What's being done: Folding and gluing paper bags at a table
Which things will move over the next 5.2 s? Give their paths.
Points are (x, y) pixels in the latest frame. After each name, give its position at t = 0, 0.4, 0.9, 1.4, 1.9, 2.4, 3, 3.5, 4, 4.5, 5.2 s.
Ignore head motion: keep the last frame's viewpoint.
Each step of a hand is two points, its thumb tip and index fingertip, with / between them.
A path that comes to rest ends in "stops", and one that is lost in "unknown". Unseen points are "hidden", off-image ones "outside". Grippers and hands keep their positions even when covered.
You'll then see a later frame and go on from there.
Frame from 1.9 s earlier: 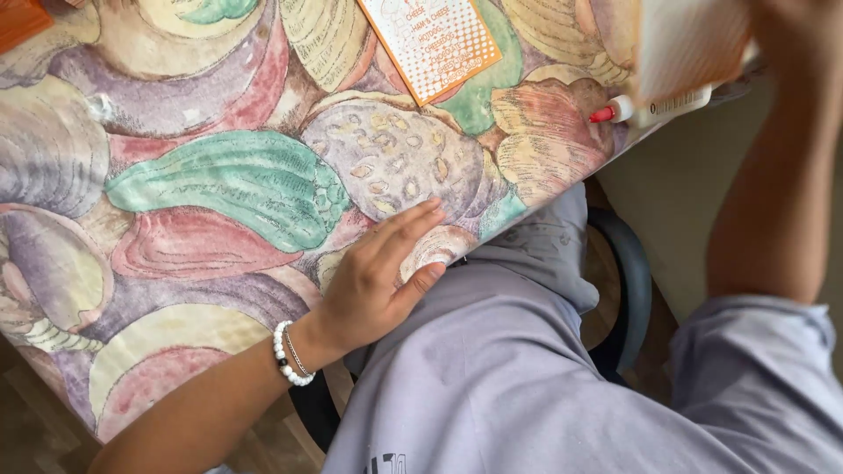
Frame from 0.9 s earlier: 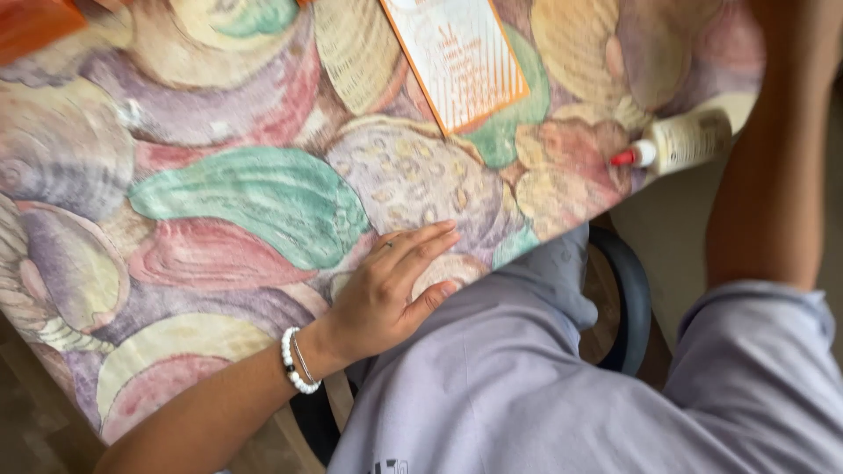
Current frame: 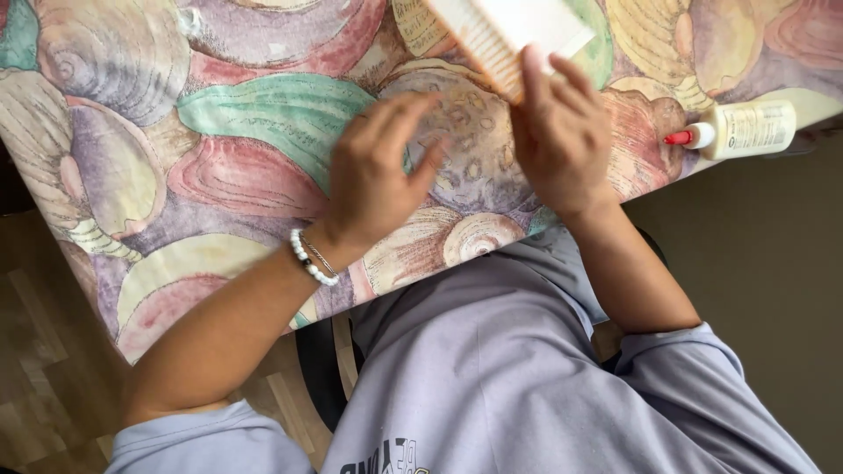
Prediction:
orange and white paper bag: (511, 33) (431, 62) (470, 83) (468, 85) (469, 86) (471, 94) (474, 96) (475, 99) stops
white glue bottle with red nozzle: (742, 130) (742, 130) (742, 130) (802, 124) (554, 157) (529, 157) (551, 151) (552, 148) (570, 139) (587, 129) (596, 130)
left hand: (448, 134)/(439, 99) (413, 135)/(405, 151) (451, 157)/(479, 123) (448, 159)/(481, 131) (433, 183)/(473, 140) stops
right hand: (515, 89)/(532, 56) (478, 178)/(526, 68) (762, 167)/(745, 63) (803, 132)/(842, 104) (508, 159)/(535, 137) (487, 151)/(509, 142) (517, 139)/(567, 125) (520, 131)/(553, 124) (544, 120)/(586, 109) (562, 106)/(589, 98) (572, 108)/(600, 100)

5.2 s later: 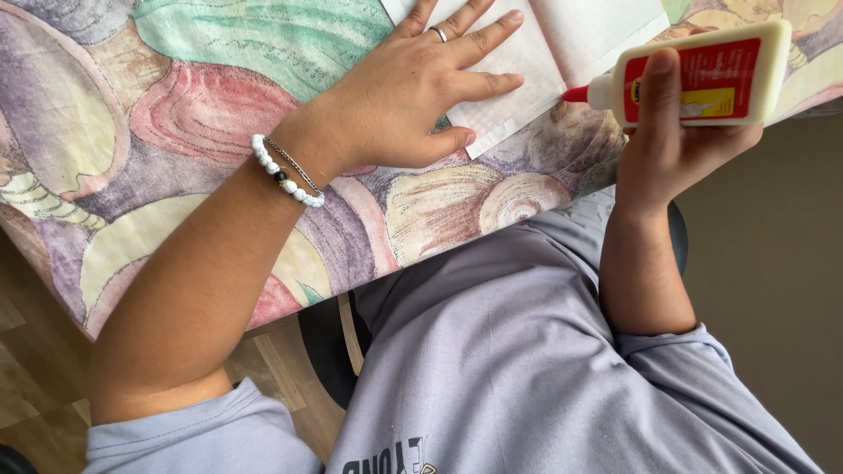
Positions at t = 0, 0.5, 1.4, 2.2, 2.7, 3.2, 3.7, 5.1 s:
orange and white paper bag: (532, 37) (512, 44) (592, 27) (581, 39) (582, 39) (585, 42) stops
white glue bottle with red nozzle: (692, 79) (792, 77) (789, 109) (673, 133) (698, 121) (725, 110) (770, 90) (838, 55)
left hand: (469, 139)/(519, 82) (462, 137)/(533, 98) (597, 58)/outside (544, 129)/(572, 60) stops
right hand: (664, 49)/(697, 40) (813, 50)/(804, 40) (685, 93)/(719, 81) (582, 131)/(638, 110) (619, 109)/(654, 97) (645, 100)/(693, 85) (697, 71)/(736, 64) (800, 19)/outside

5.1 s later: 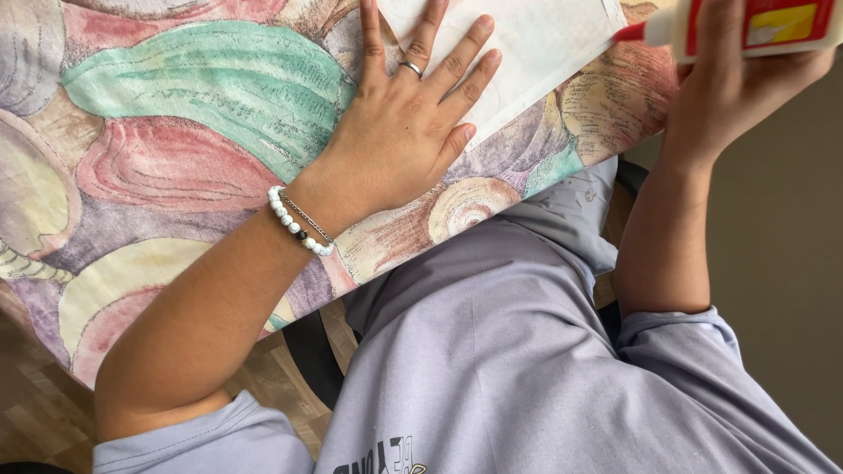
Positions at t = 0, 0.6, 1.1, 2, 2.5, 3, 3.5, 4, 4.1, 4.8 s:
orange and white paper bag: (507, 33) (498, 37) (504, 34) (508, 50) (500, 156) (572, 53) (587, 72) (581, 87) (581, 88) outside
white glue bottle with red nozzle: (744, 24) (772, 14) outside stops
left hand: (480, 127)/(501, 53) (471, 141)/(500, 77) (460, 141)/(501, 119) outside/(348, 30) (463, 109)/(411, 155) (469, 74)/(490, 54) (512, 95)/(507, 11) (502, 78)/(510, 55) (502, 78)/(511, 56) (412, 19)/outside
right hand: outside outside/(784, 22) outside outside (567, 118)/(523, 115) (806, 14)/outside (613, 52)/outside (618, 61)/outside (619, 61)/outside (566, 101)/outside

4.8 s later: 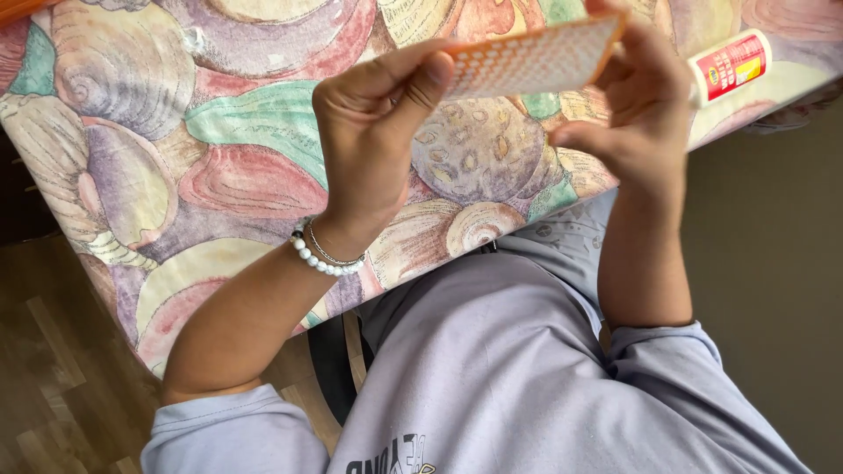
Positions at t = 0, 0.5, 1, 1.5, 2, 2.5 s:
orange and white paper bag: (527, 61) (535, 128) (554, 98) (559, 99) (552, 97) (515, 110)
left hand: (442, 70)/(447, 49) (482, 85)/(480, 87) (458, 66)/(457, 56) (454, 67)/(453, 62) (450, 63)/(453, 53) (482, 169)/(477, 104)
right hand: (552, 135)/(593, 11) (589, 136)/(640, 1) (644, 71)/outside (658, 67)/outside (646, 55)/outside (560, 35)/(551, 21)

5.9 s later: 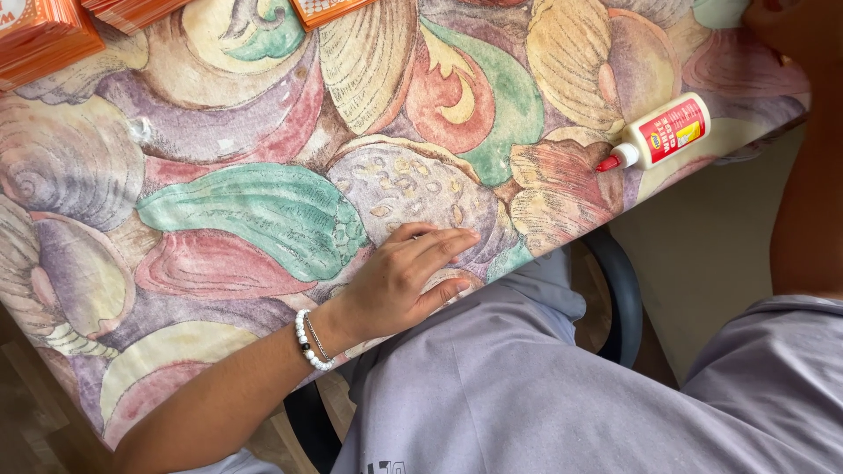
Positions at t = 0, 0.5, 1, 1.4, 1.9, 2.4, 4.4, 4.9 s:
stack of orange and white paper bags: hidden hidden hidden (482, 76) (448, 79) (464, 78) outside outside
left hand: (471, 283)/(484, 238) (471, 284)/(484, 239) (462, 272)/(473, 228) (509, 119)/(496, 81) (441, 119)/(430, 82) (449, 115)/(451, 99) outside (533, 127)/(514, 54)

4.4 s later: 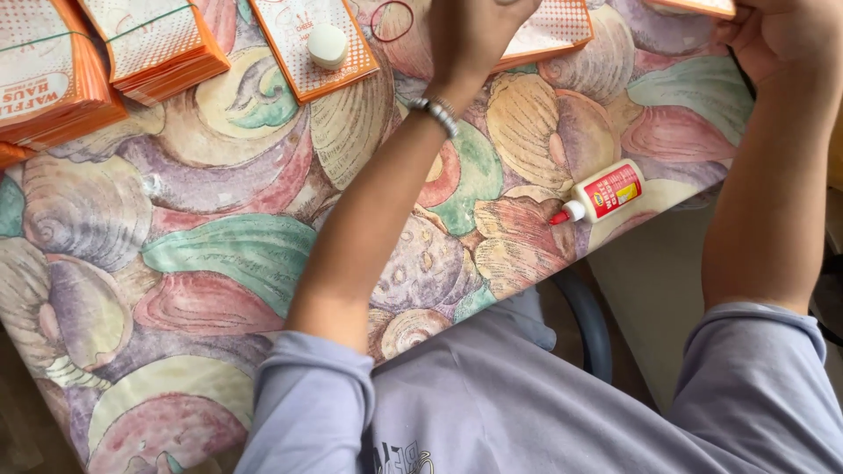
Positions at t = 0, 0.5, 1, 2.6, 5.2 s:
stack of orange and white paper bags: (695, 7) (528, 16) (539, 15) (515, 22) (509, 32)
left hand: outside/(487, 13) (488, 173)/(469, 114) (523, 66)/(481, 13) (489, 75)/(495, 29) (296, 71)/(303, 60)
right hand: outside (590, 0)/(598, 6) (583, 52)/(610, 11) (524, 9)/(541, 23) (346, 72)/(334, 50)

